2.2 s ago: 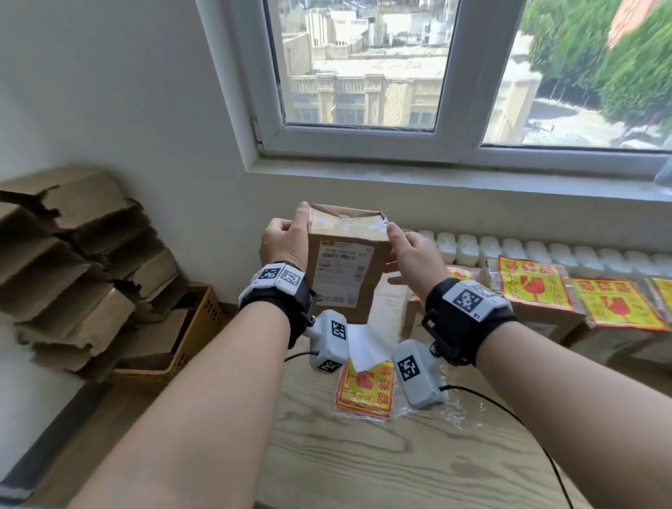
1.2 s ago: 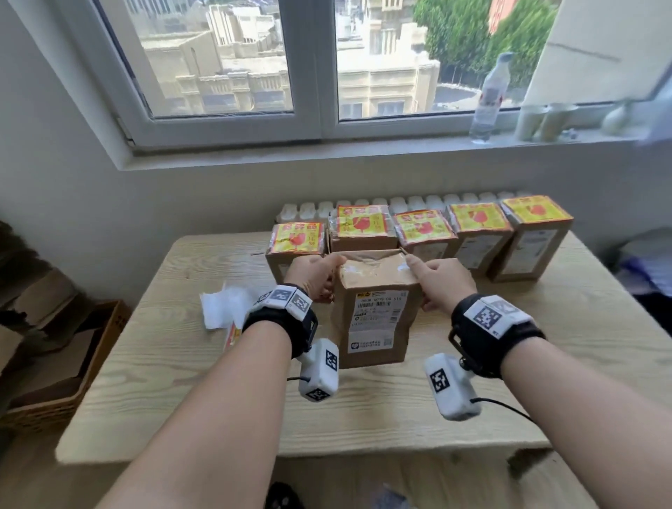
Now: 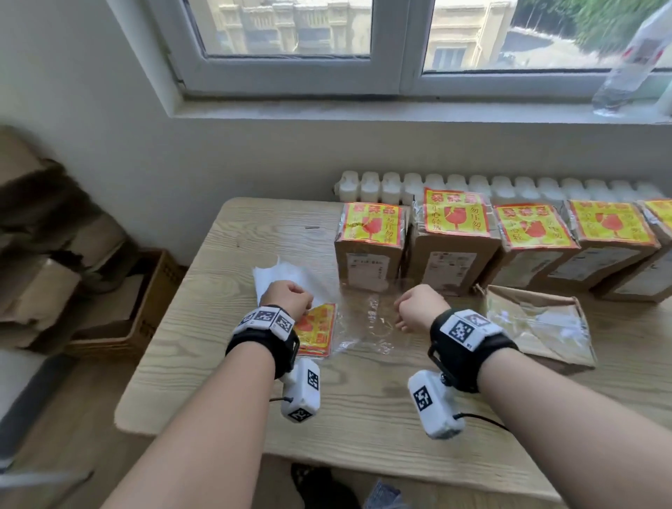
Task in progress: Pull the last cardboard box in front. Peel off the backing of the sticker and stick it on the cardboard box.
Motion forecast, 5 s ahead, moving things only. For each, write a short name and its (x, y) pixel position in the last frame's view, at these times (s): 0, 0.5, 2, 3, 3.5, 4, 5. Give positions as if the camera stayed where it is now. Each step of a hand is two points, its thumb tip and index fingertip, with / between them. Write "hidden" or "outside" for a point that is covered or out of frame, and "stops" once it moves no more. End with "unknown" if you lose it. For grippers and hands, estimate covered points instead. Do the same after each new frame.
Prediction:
yellow and red fragile sticker: hidden hidden (331, 321) (400, 281) (400, 292) (439, 320) (460, 324)
plastic pack of fragile stickers: (314, 330) (306, 331) (305, 348) (314, 350) (321, 353) stops
left hand: (313, 301)/(313, 304) (285, 308)/(279, 313) (285, 341)/(266, 331) (285, 340)/(277, 334) (309, 285)/(307, 291) (425, 260)/(417, 269) (436, 280)/(436, 288)
right hand: (399, 312)/(393, 314) (356, 336)/(351, 335) (355, 320)/(356, 319) (420, 290)/(421, 294) (421, 281)/(425, 283) (432, 278)/(433, 277) (444, 290)/(439, 277)

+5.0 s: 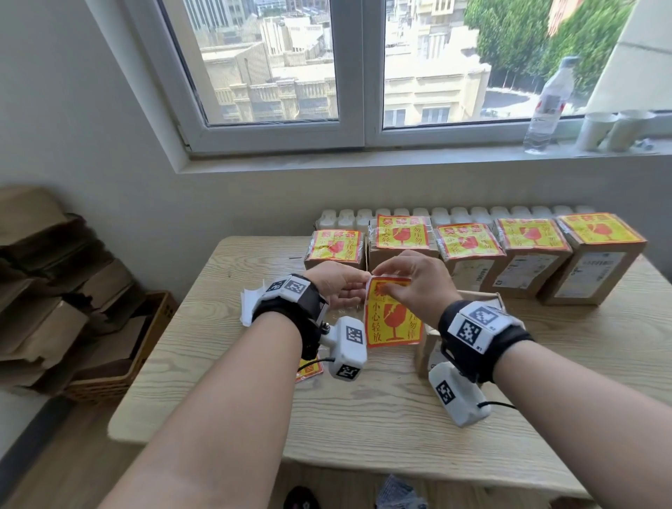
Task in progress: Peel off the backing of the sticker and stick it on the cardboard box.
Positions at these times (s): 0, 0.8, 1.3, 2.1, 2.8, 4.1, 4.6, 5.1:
yellow and red fragile sticker: (393, 312) (369, 311) (346, 288) (316, 272) (361, 276) (445, 257) (475, 281) (468, 300)
white sticker backing sheet: hidden (359, 287) (318, 283) (274, 300) hidden (273, 311) stops
left hand: (373, 278)/(373, 285) (351, 285)/(364, 279) (325, 276)/(321, 266) (261, 288)/(256, 285) (334, 270)/(332, 267) (425, 265)/(416, 255) (444, 288)/(440, 279) (451, 310)/(447, 293)
right hand: (377, 284)/(373, 274) (374, 282)/(373, 282) (355, 269)/(354, 252) (324, 257)/(321, 238) (354, 250)/(350, 234) (477, 277)/(475, 259) (501, 298)/(499, 284) (491, 313)/(488, 295)

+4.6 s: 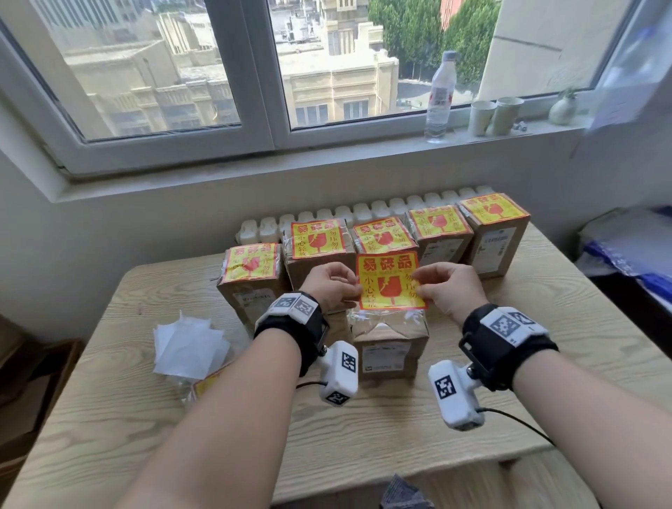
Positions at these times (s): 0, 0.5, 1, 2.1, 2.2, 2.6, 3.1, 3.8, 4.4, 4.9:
cardboard box with shipping label: (387, 341) (387, 341) (387, 341) (386, 338) (386, 338) (385, 335) (384, 339) (345, 342) (179, 347) (130, 273)
yellow and red fragile sticker: (390, 280) (386, 299) (386, 311) (385, 311) (384, 312) (385, 314) (384, 317) (342, 302) (172, 291) (137, 251)
left hand: (361, 292)/(356, 285) (371, 314)/(366, 296) (377, 327)/(371, 308) (380, 324)/(372, 288) (371, 325)/(362, 284) (360, 309)/(342, 287) (355, 309)/(350, 317) (333, 361)/(311, 296) (155, 354)/(157, 322) (107, 243)/(121, 250)
right hand: (416, 291)/(411, 279) (409, 308)/(403, 291) (409, 319)/(407, 298) (393, 319)/(399, 284) (395, 320)/(404, 281) (408, 305)/(410, 276) (408, 305)/(402, 320) (367, 284)/(371, 317) (209, 266)/(227, 301) (164, 238)/(170, 250)

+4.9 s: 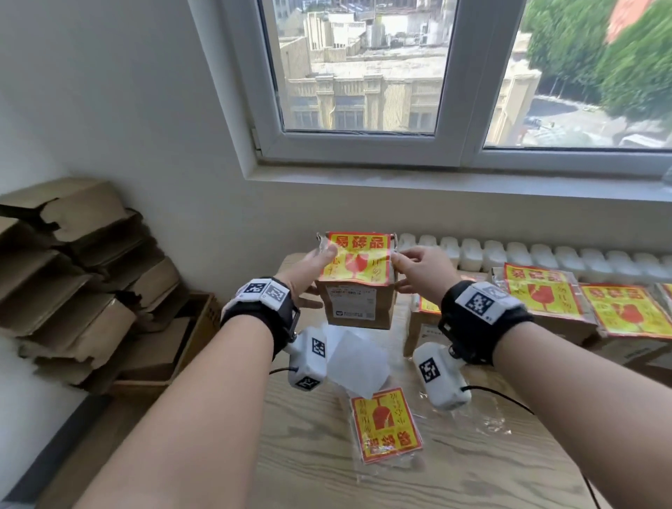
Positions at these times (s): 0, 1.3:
cardboard box with shipping label: (357, 283) (373, 301)
yellow and red fragile sticker: (357, 258) (376, 283)
left hand: (338, 246)/(335, 251) (357, 280)/(349, 273)
right hand: (390, 254)/(388, 265) (399, 282)/(400, 273)

